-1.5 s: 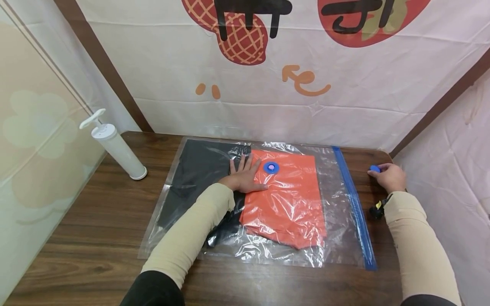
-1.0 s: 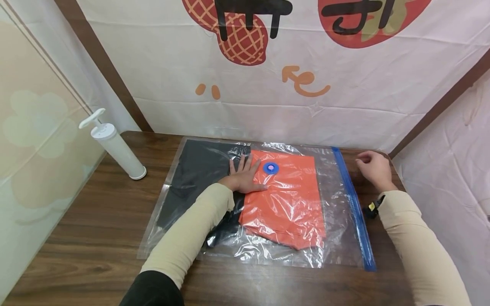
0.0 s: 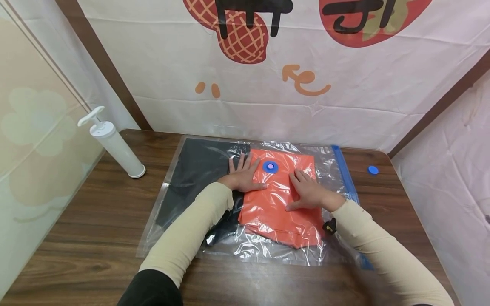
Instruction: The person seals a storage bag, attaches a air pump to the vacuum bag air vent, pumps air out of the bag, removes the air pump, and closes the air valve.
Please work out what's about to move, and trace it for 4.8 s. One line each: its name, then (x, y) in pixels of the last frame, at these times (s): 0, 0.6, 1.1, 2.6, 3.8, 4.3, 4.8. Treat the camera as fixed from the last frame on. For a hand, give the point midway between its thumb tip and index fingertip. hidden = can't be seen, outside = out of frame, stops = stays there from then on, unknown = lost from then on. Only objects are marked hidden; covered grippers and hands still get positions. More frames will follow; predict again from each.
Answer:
white hand air pump: (117, 147) (117, 147) (117, 147) (117, 147) (117, 148) (132, 137) (179, 122)
left hand: (253, 171) (254, 169) (246, 164) (110, 161) (110, 135) (125, 123) (175, 109)

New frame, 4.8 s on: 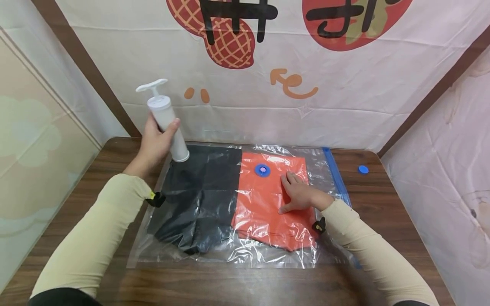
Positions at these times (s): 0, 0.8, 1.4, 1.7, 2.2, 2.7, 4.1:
white hand air pump: (168, 128) (242, 127) (269, 143) stops
left hand: (164, 114) (238, 116) (266, 132) (269, 137) (264, 137) (266, 138) (265, 132)
right hand: (270, 192) (269, 192) (270, 194) (270, 194) (270, 193) (269, 170) (255, 155)

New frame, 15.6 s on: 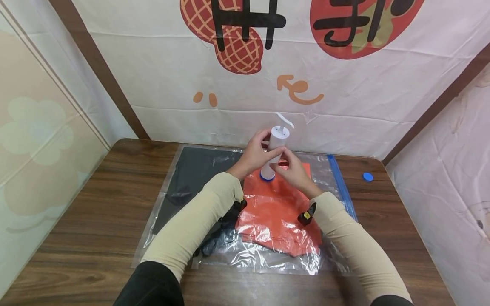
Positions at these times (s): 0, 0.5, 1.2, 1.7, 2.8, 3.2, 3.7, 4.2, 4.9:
left hand: (271, 140) (272, 140) (270, 139) (272, 140) (271, 142) (270, 145) (269, 148) stops
right hand: (262, 158) (262, 158) (262, 157) (261, 157) (283, 115) (261, 129) (264, 130) (263, 130) (280, 54)

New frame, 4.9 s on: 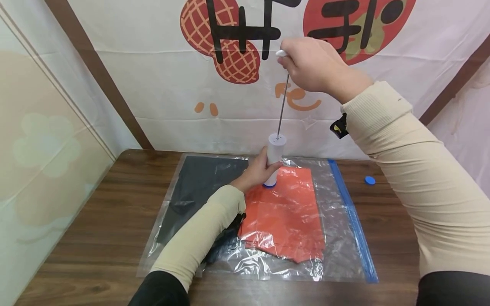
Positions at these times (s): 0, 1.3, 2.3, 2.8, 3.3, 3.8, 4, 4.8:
right hand: (274, 64) (263, 115) (263, 115) (262, 131) (269, 65) (262, 110) (261, 131) (265, 89)

